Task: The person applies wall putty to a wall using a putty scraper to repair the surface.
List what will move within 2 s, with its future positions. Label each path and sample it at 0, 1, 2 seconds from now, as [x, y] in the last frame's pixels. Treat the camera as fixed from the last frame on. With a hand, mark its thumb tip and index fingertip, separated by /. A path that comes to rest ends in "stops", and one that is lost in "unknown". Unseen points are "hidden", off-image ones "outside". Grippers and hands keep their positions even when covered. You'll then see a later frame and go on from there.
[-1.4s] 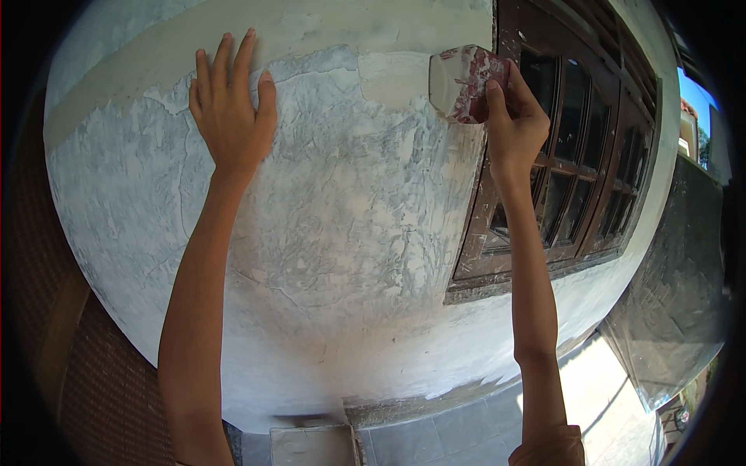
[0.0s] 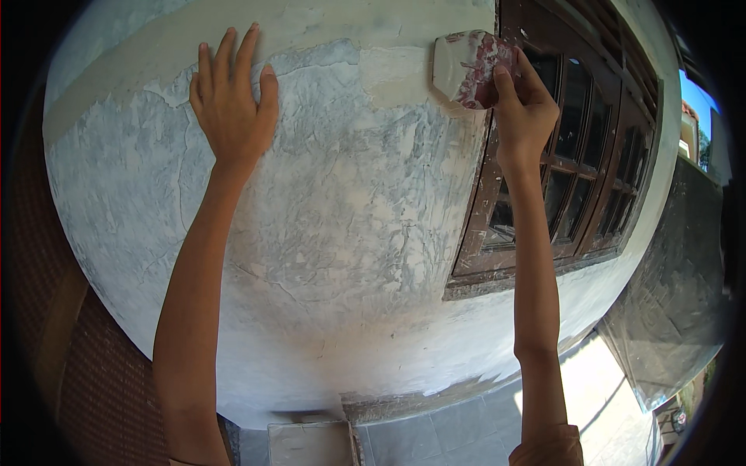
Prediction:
red putty scraper smeared with putty: [473, 70] [488, 94] [515, 103]
right hand: [490, 67]/[503, 50] [512, 97]/[525, 83] [533, 105]/[545, 90]

